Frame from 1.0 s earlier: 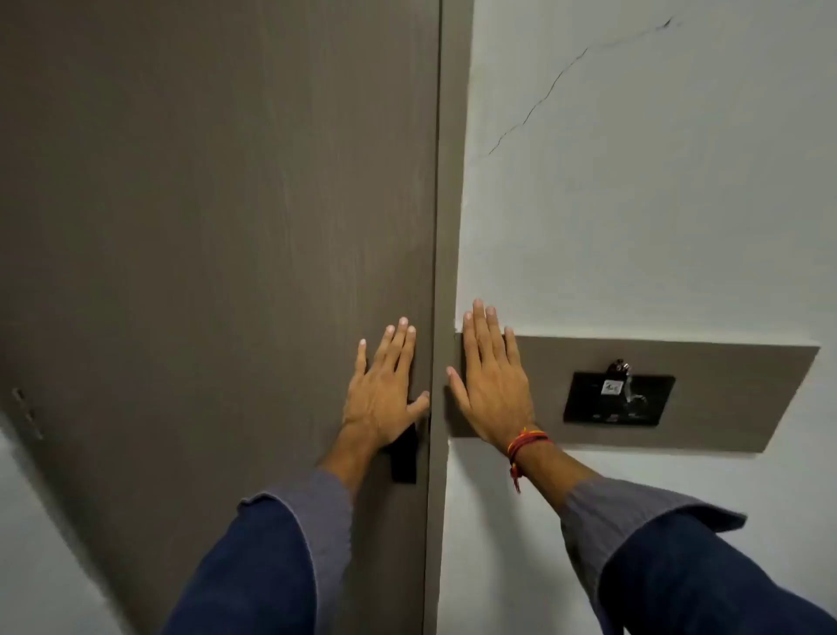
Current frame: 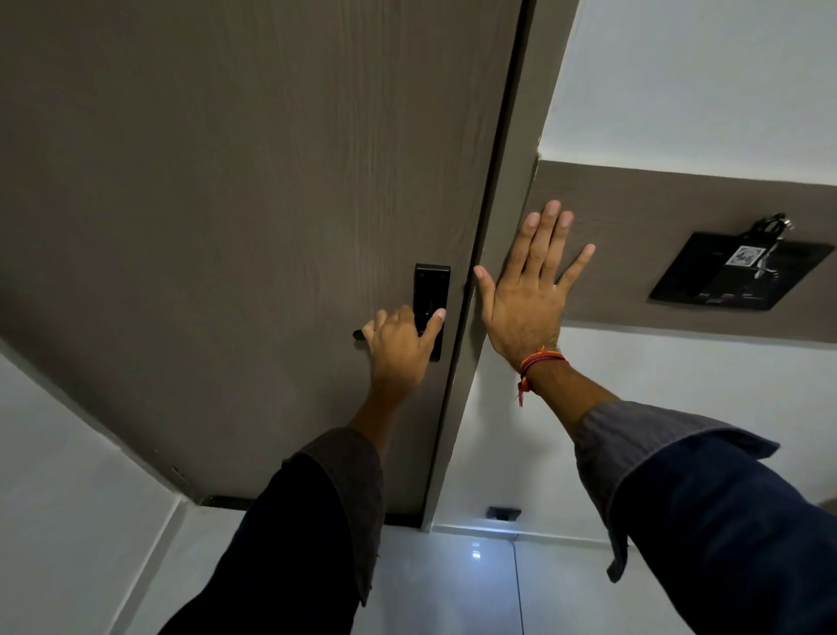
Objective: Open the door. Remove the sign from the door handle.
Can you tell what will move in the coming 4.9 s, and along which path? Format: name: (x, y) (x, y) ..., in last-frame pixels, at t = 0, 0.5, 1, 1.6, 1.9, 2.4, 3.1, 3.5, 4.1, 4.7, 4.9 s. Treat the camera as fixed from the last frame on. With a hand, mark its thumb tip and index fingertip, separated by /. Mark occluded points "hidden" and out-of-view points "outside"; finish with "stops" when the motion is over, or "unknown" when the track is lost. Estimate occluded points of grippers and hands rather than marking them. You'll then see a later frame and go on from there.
brown wooden door with black handle: (275, 223) (274, 230) (257, 220) (250, 281) (232, 309) (205, 391) (159, 467) (175, 435) (138, 474) stops
white do-not-disturb hanger sign: hidden hidden hidden (706, 458) (706, 458) (706, 458) (473, 572) (452, 509) (826, 531) outside outside
left hand: (437, 311)/(412, 326) (425, 320)/(421, 353) (440, 353)/(398, 371) (414, 419)/(368, 408) (390, 480)/(340, 451) (341, 577)/(274, 542) outside/(215, 622) (324, 634)/(221, 606) (579, 464)/(530, 426) outside outside
right hand: (482, 259)/(545, 216) (477, 259)/(539, 216) (490, 271)/(541, 216) (509, 305)/(537, 237) (493, 351)/(498, 271) (398, 440)/(378, 365) (303, 431)/(303, 415) (321, 402)/(313, 399) (588, 322)/(560, 326) outside outside

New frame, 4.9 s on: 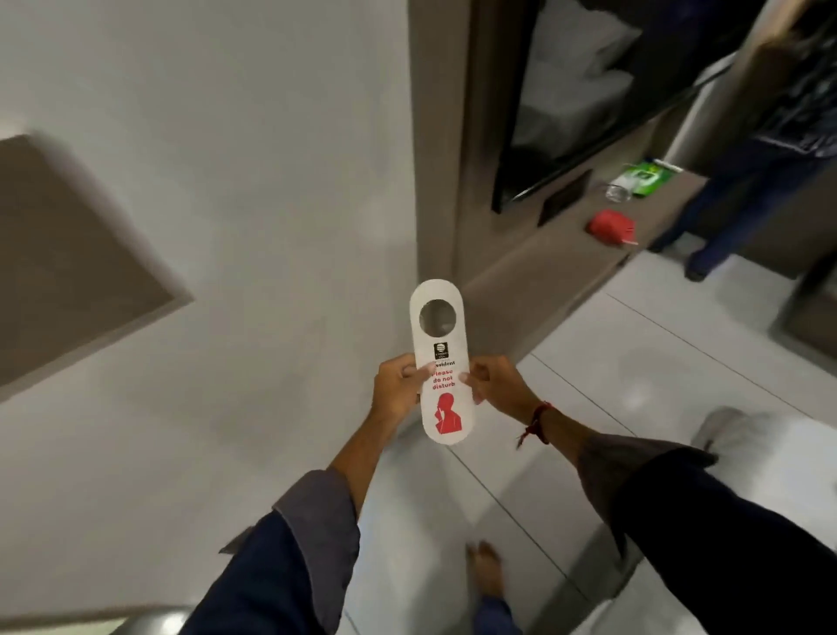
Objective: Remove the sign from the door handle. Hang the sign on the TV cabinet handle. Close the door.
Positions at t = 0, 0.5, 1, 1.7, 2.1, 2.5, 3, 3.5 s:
white do-not-disturb hanger sign: (442, 363) (509, 299) (507, 294) (488, 318) hidden hidden hidden hidden
left hand: (431, 367)/(431, 364) (487, 317)/(485, 315) (493, 311)/(484, 304) (200, 480)/(157, 448) outside unknown
right hand: (464, 375)/(465, 372) (509, 315)/(513, 304) (506, 326)/(508, 299) (242, 440)/(226, 404) outside unknown

